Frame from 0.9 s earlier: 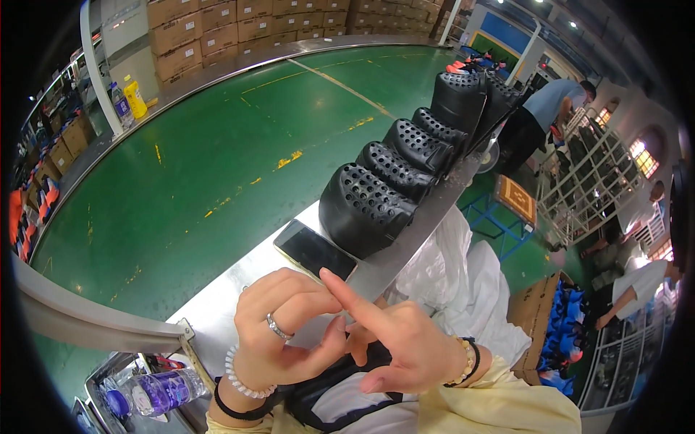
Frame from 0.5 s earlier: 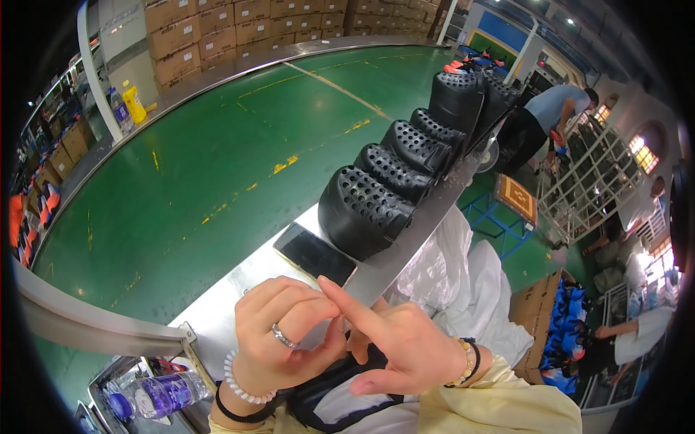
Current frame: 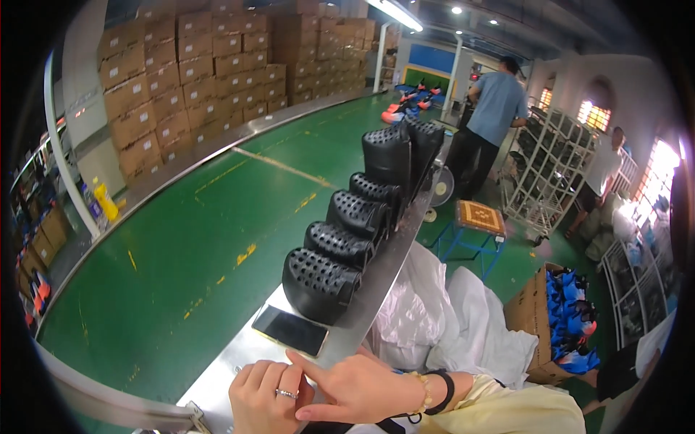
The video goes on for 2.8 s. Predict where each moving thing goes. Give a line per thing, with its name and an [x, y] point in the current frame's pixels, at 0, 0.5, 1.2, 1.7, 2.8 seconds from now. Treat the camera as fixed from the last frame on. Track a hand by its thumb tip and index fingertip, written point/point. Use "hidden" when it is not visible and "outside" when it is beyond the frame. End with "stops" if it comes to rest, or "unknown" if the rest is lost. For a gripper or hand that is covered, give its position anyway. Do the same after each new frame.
left hand: [304, 384]/[301, 373] [300, 376]/[296, 374] [310, 375]/[306, 365] [317, 372]/[303, 360] [320, 371]/[304, 359]
right hand: [298, 413]/[292, 345] [301, 415]/[289, 348] [300, 406]/[300, 360] [306, 398]/[296, 353] [310, 377]/[306, 358]

